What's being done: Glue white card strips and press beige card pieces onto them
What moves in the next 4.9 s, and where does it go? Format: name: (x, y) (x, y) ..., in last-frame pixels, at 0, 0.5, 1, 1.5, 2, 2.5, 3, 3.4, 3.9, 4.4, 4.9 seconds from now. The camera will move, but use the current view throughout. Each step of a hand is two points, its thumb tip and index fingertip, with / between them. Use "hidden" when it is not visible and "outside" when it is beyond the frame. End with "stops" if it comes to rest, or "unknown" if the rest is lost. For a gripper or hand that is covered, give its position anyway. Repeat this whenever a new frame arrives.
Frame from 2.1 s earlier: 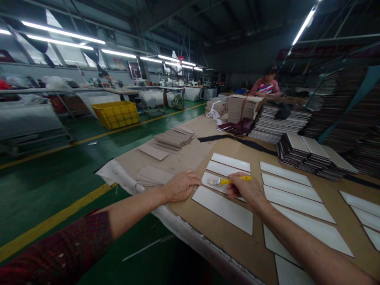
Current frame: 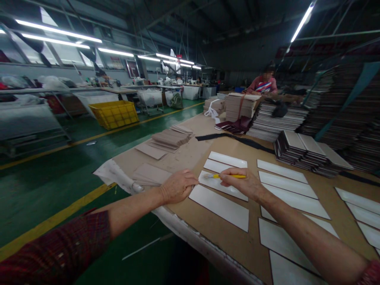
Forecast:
yellow-handled glue brush: (224, 177) (255, 187) (263, 196) (251, 181) (217, 198) (224, 198) (257, 220) (281, 237) (236, 219) (267, 214) (288, 223)
left hand: (192, 186)/(201, 187) (191, 185)/(201, 186) (192, 185)/(201, 187) (187, 189)/(198, 188) (186, 202)/(195, 203) stops
right hand: (221, 177)/(220, 179) (253, 187)/(251, 187) (263, 197)/(260, 197) (251, 175)/(250, 178) (216, 195)/(217, 199) (223, 196)/(221, 200) (260, 229)/(248, 221) (287, 247)/(270, 233) (238, 228)/(226, 223) (262, 214)/(254, 212) (289, 221)/(284, 222)

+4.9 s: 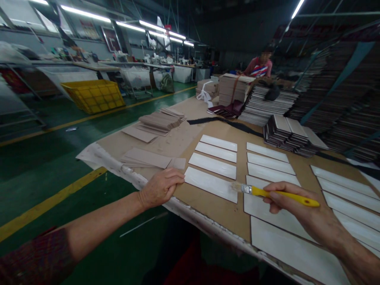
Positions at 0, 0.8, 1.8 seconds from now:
yellow-handled glue brush: (268, 194) (244, 179) (224, 153)
left hand: (176, 182)/(186, 184) (176, 183)/(186, 184) (182, 168)/(193, 167)
right hand: (270, 192)/(265, 194) (243, 179)/(239, 179) (223, 147)/(222, 155)

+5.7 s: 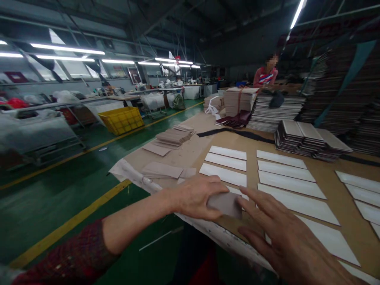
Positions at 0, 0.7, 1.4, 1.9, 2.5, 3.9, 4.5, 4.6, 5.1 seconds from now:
beige card piece: (221, 203) (241, 189) (222, 191) (221, 191) (221, 191) (220, 190) stops
left hand: (219, 214)/(227, 195) (190, 178)/(191, 166) (192, 184)/(195, 185) (193, 186)/(198, 185) (195, 187)/(198, 187) (194, 188)/(194, 187) (194, 187)/(197, 185) stops
right hand: (249, 226)/(239, 203) (270, 213)/(264, 199) (245, 206)/(240, 195) (243, 204)/(238, 196) (243, 205)/(237, 197) unknown

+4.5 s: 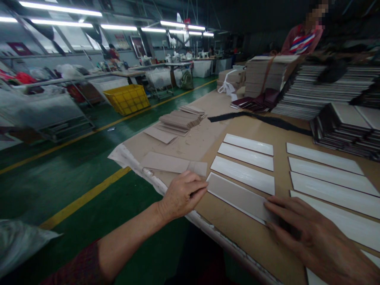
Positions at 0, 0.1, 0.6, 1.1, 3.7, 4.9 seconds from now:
white card strip: (242, 175) (242, 175) (242, 175) (242, 175) (254, 172) (239, 208)
left hand: (205, 188)/(210, 186) (205, 188)/(211, 186) (206, 188)/(212, 186) (206, 189)/(210, 187) (212, 174)/(220, 163) (170, 175)/(181, 161)
right hand: (273, 220)/(263, 206) (273, 220)/(263, 206) (272, 218)/(262, 210) (270, 223)/(261, 214) unknown

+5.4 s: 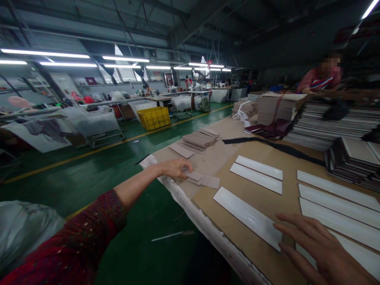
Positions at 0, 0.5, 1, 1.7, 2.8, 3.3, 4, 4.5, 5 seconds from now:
beige card piece: (187, 173) (188, 175) (217, 190) (278, 202) (248, 209) (247, 210) (244, 207) (245, 207) (247, 208)
left hand: (186, 179)/(193, 173) (184, 182)/(192, 173) (212, 198)/(220, 185) (208, 189)/(214, 179) (218, 199)/(218, 197) (218, 198)/(221, 195) (218, 197)/(221, 197) (218, 197)/(221, 197) (225, 209)/(227, 201)
right hand: (287, 244)/(271, 227) (275, 236)/(262, 224) (254, 224)/(246, 201) (315, 240)/(306, 218) (277, 237)/(269, 221) (275, 237)/(267, 221) (275, 238)/(264, 222) (272, 241)/(264, 225) (267, 248)/(265, 226)

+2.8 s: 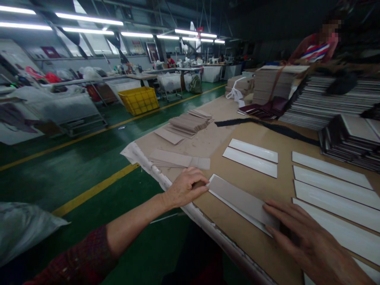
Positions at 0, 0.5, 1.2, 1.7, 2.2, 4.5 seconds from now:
white card strip: (239, 210) (239, 210) (239, 210) (239, 210) (240, 201) hidden
beige card piece: (242, 201) (241, 201) (236, 198) (236, 198) (238, 198) outside
left hand: (209, 188)/(209, 186) (209, 188)/(212, 184) (209, 186)/(212, 186) (209, 186)/(212, 186) (217, 199)/(219, 190) (201, 190)/(215, 181)
right hand: (272, 226)/(263, 208) (269, 225)/(260, 208) (269, 226)/(258, 210) (266, 229)/(257, 212) (261, 237)/(258, 213) outside

